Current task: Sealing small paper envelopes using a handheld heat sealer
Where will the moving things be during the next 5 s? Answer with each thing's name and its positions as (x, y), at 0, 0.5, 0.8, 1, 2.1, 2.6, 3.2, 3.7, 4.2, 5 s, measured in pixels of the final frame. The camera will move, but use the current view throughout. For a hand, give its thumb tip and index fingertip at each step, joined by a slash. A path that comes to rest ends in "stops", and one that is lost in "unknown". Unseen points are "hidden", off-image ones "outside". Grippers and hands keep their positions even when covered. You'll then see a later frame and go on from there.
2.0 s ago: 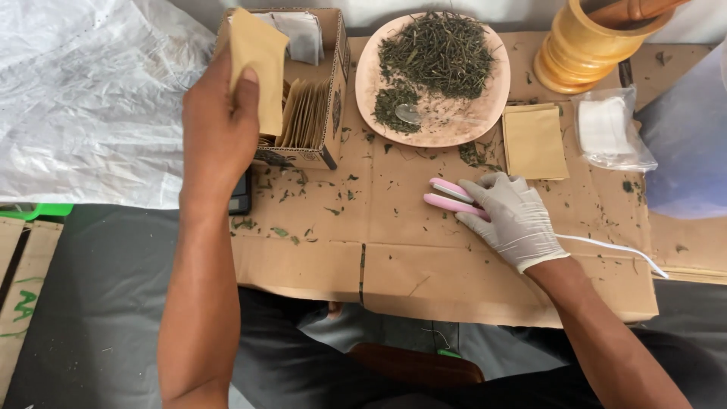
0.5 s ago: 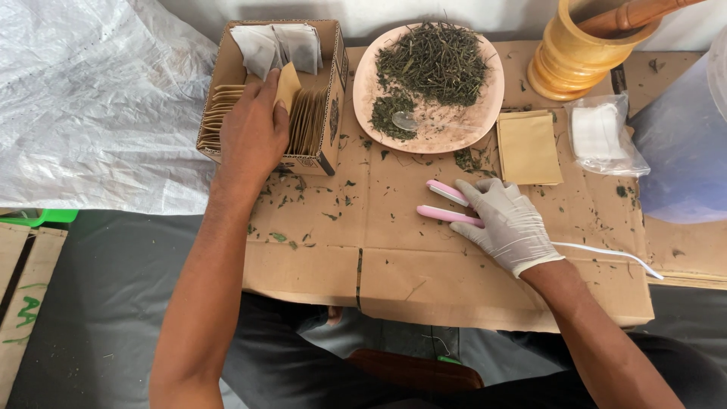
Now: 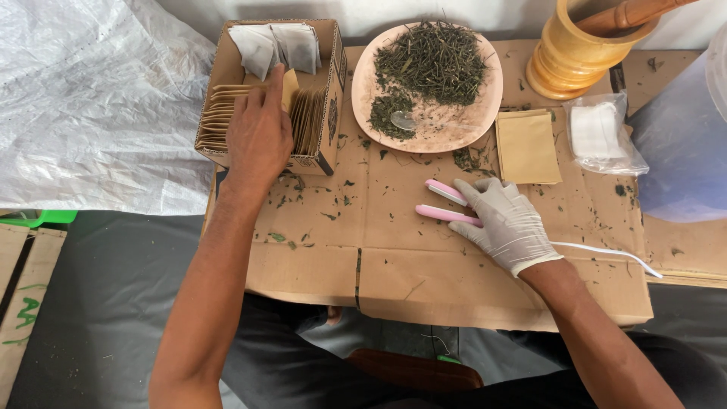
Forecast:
brown paper envelope: (289, 91) (294, 93) (281, 113) stops
pink handheld heat sealer: (465, 209) (464, 210) (465, 209) (465, 209) (464, 208) (472, 202) (477, 202) (497, 209) (500, 211) (559, 174)
left hand: (280, 111)/(277, 66) (302, 107)/(282, 66) (313, 111)/(282, 65) (317, 114)/(285, 68) (293, 105)/(261, 56) (404, 208)/(389, 216) (394, 192)/(382, 202) (387, 190)/(388, 177) (386, 187)/(388, 182) (384, 188)/(387, 184)
right hand: (456, 225)/(458, 183) (456, 225)/(458, 183) (458, 221)/(453, 187) (455, 225)/(457, 183) (453, 221)/(450, 189) (455, 215)/(461, 175) (442, 212)/(431, 195) (504, 221)/(517, 190) (489, 222)/(505, 191) (546, 189)/(577, 170)

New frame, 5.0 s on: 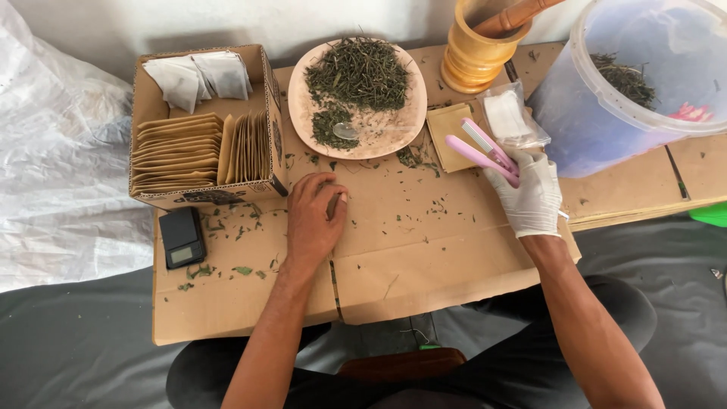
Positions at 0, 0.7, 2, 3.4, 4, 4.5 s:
pink handheld heat sealer: (488, 156) (487, 164) (487, 164) (462, 189) stops
white tea bag with string: (175, 84) (175, 84) (175, 84) (191, 80) stops
left hand: (341, 198)/(343, 193) (340, 196)/(342, 192) (337, 196)/(346, 181) (207, 98)/(184, 81) (208, 105)/(177, 108) (186, 104)/(174, 92)
right hand: (480, 170)/(501, 149) (438, 189)/(434, 168) (398, 195)/(390, 187) (474, 208)/(473, 180) (439, 221)/(416, 196) (381, 236)/(370, 231)

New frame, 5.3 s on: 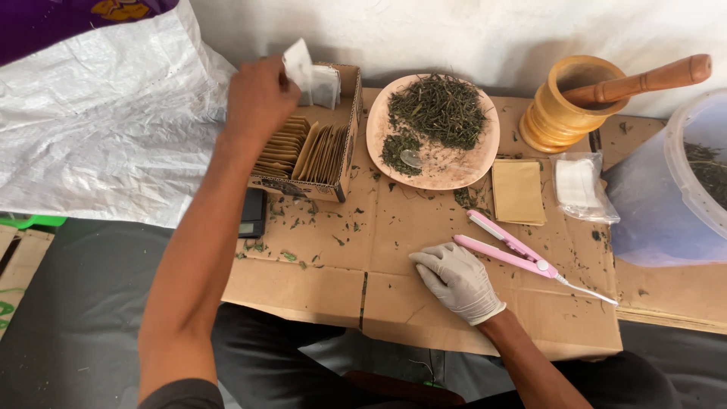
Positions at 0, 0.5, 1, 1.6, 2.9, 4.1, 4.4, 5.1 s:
white tea bag with string: (298, 65) (426, 224) (426, 219) (409, 211) (435, 212) (448, 210) (428, 229) (416, 233)
left hand: (294, 88)/(293, 84) (413, 232)/(427, 219) (414, 228)/(423, 206) (409, 212)/(402, 198) (425, 206)/(424, 185) (412, 253)/(414, 250) (428, 252)/(427, 212) (412, 229)/(424, 199)
right hand: (421, 263)/(413, 255) (445, 225)/(439, 207) (441, 214)/(442, 211) (439, 207)/(437, 181) (439, 217)/(450, 211) (455, 216)/(464, 213) (436, 230)/(445, 226) (483, 250)/(499, 223)

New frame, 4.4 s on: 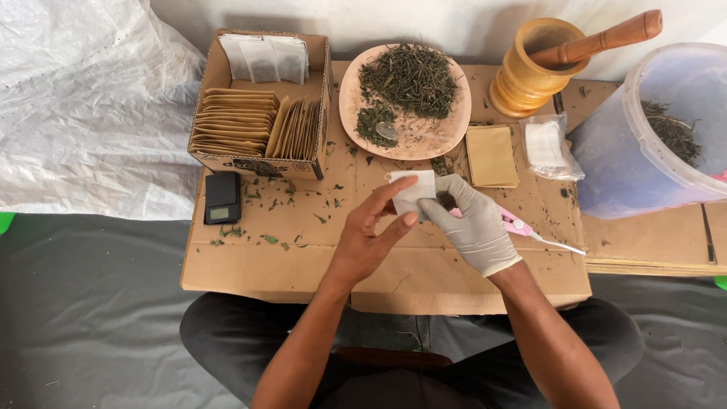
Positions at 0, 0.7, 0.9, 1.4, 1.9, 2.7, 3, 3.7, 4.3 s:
pink handheld heat sealer: (505, 219) (483, 210) (485, 211) (484, 208) (504, 211) (491, 213) (491, 215) (516, 231) (486, 234)
white tea bag with string: (413, 193) (401, 198) (402, 199) (411, 205) (425, 214) (420, 212) (422, 214) (454, 228) (463, 240)
left hand: (415, 217)/(411, 177) (396, 198)/(406, 166) (394, 199)/(405, 173) (400, 208)/(413, 190) (422, 211)/(433, 196) (417, 212)/(423, 184) (419, 216)/(431, 185) (445, 229)/(465, 202) (454, 239)/(476, 212)
right hand: (419, 198)/(428, 193) (465, 214)/(478, 188) (475, 229)/(489, 197) (464, 224)/(474, 193) (434, 204)/(431, 207) (490, 235)/(503, 201) (483, 231)/(494, 200) (521, 250)/(510, 214) (485, 249)/(484, 225)

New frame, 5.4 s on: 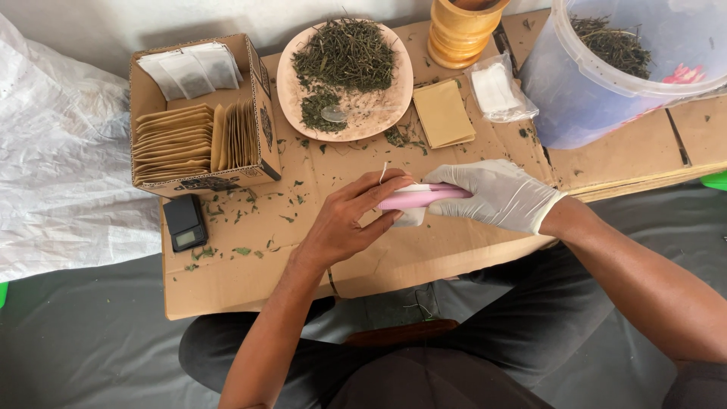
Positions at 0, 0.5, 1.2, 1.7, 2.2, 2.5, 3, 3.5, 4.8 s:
pink handheld heat sealer: (424, 195) (399, 176) (408, 161) stops
white tea bag with string: (411, 209) (379, 189) (384, 179) (387, 176) (385, 182) (386, 182) (386, 183) (386, 183) hidden
left hand: (398, 209)/(411, 180) (388, 199)/(387, 174) (393, 180)/(391, 190) (398, 178)/(400, 185) (393, 184)/(397, 183) (394, 185)/(398, 181) (396, 187)/(402, 177) (396, 186)/(403, 176) (388, 171)/(389, 155)
right hand: (431, 209)/(432, 190) (408, 192)/(404, 165) (415, 184)/(412, 167) (411, 181)/(408, 163) (410, 182)/(407, 163) (412, 183)/(409, 163) (409, 184)/(404, 164) (409, 182)/(404, 164) (414, 184)/(410, 162)

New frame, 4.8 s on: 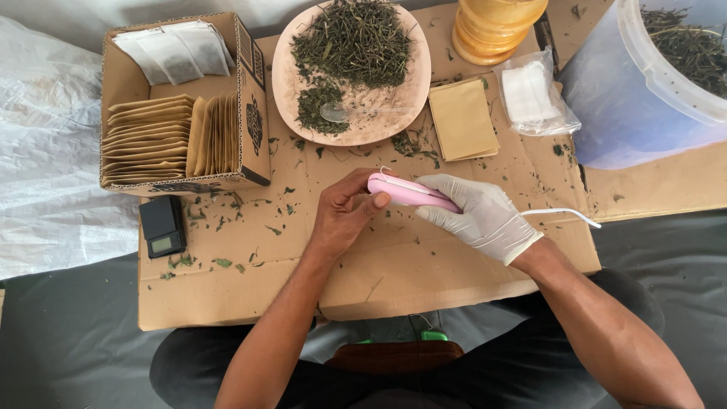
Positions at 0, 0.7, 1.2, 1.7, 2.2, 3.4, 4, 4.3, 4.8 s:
pink handheld heat sealer: (412, 192) (414, 191) (416, 188) (416, 187) (420, 181) stops
left hand: (389, 197)/(392, 176) (394, 200)/(398, 174) (398, 203)/(403, 185) (401, 200)/(405, 196) (395, 196)/(399, 199) (397, 196)/(392, 190) (395, 195)/(393, 190) (394, 194)/(397, 185) (396, 195)/(396, 198)
right hand: (419, 211)/(418, 182) (420, 207)/(421, 179) (418, 205)/(422, 176) (421, 203)/(425, 174) stops

